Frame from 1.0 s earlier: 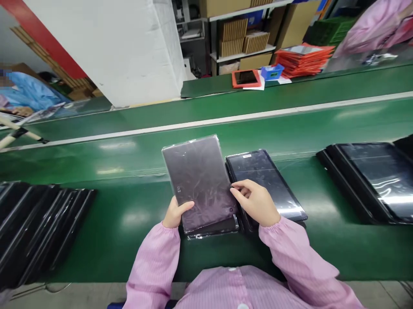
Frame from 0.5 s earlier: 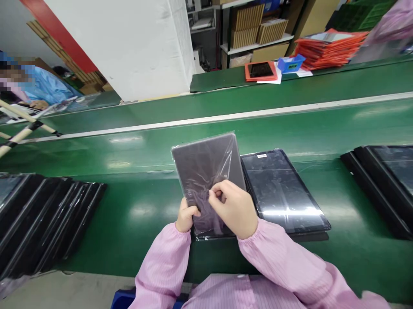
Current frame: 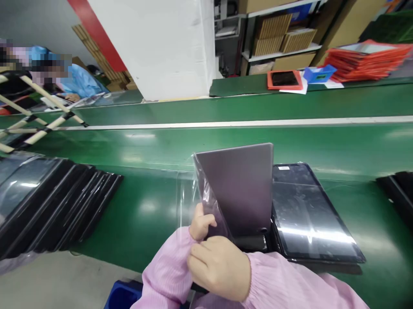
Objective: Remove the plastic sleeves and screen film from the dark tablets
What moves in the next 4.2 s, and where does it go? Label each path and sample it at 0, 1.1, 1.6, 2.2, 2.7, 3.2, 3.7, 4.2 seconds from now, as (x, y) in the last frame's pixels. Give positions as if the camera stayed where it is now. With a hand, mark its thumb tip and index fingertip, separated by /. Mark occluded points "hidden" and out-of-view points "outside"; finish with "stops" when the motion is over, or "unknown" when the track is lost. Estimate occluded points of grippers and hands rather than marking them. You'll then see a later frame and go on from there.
gray-backed tablet: (237, 193) hidden (225, 194) (274, 204) (229, 209) (228, 205) (223, 205) (312, 258)
clear plastic sleeve: (200, 202) (187, 214) (226, 197) (274, 204) hidden hidden hidden hidden
right hand: (190, 256)/(196, 269) (189, 273)/(198, 277) (259, 206)/(258, 212) (291, 203)/(271, 185) (257, 219)/(247, 204) (244, 235)/(248, 208) (295, 215)/(311, 175) (348, 201)/(333, 180)

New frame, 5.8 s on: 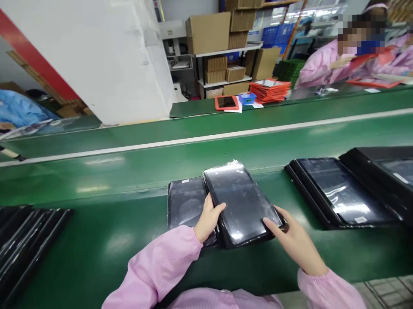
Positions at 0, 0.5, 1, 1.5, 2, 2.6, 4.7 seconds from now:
gray-backed tablet: (240, 202) (245, 199) (256, 191) (275, 192) (312, 204) (339, 236) (392, 197)
small bunch of dark tablets: (239, 210) (245, 202) (252, 192) (264, 190) (281, 194) (330, 227) (322, 178)
right hand: (263, 215)/(268, 205) (257, 199)/(255, 196) (278, 207)/(283, 180) (279, 200)/(273, 193) (352, 226)/(387, 174) (410, 264)/outside (205, 183)/(207, 176)

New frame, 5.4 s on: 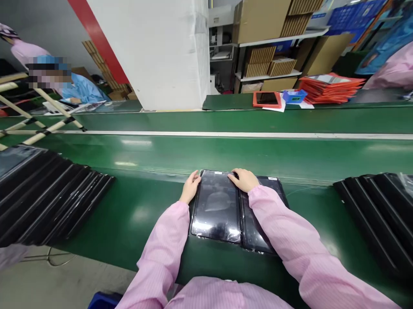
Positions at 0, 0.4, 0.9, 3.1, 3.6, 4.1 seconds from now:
tall stack of dark tablets: (45, 196) (45, 196) (45, 196) hidden (64, 175) (104, 160)
left hand: (199, 179)/(198, 171) (196, 188)/(199, 180) (195, 247)/(199, 241) unknown

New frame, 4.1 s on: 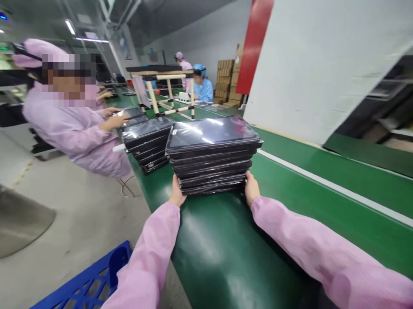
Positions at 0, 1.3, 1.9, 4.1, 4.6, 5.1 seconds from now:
tall stack of dark tablets: (212, 157) (298, 162) (305, 162) stops
shorter stack of dark tablets with stickers: (147, 144) (147, 144) (155, 142) (219, 133) stops
right hand: (241, 170)/(241, 168) (304, 214)/(307, 213) (189, 160)/(191, 156) (209, 165)/(226, 157) unknown

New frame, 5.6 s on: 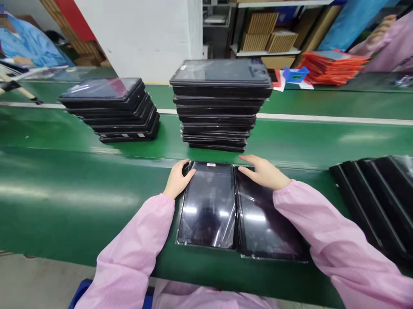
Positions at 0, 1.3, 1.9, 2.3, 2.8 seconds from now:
clear screen film with white label: (208, 204) (183, 199) (161, 192) (154, 196) (142, 201)
left hand: (194, 168)/(192, 159) (160, 253)/(160, 222) (143, 231)/(142, 244) (147, 233)/(149, 240) (120, 243)/(125, 249)
right hand: (239, 166)/(235, 157) (207, 167)/(205, 159) (213, 154)/(208, 153) (192, 163)/(194, 154) (170, 174)/(178, 166)

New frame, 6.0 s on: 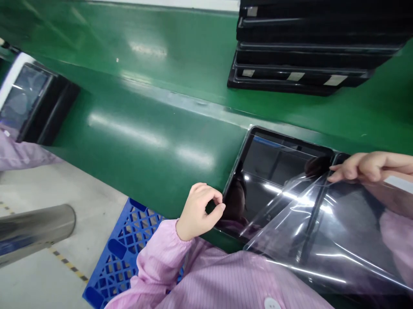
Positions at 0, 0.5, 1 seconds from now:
clear screen film with white label: hidden (309, 212) (252, 181)
left hand: (221, 203)/(220, 206) (208, 188)/(213, 186) (186, 194)/(198, 180)

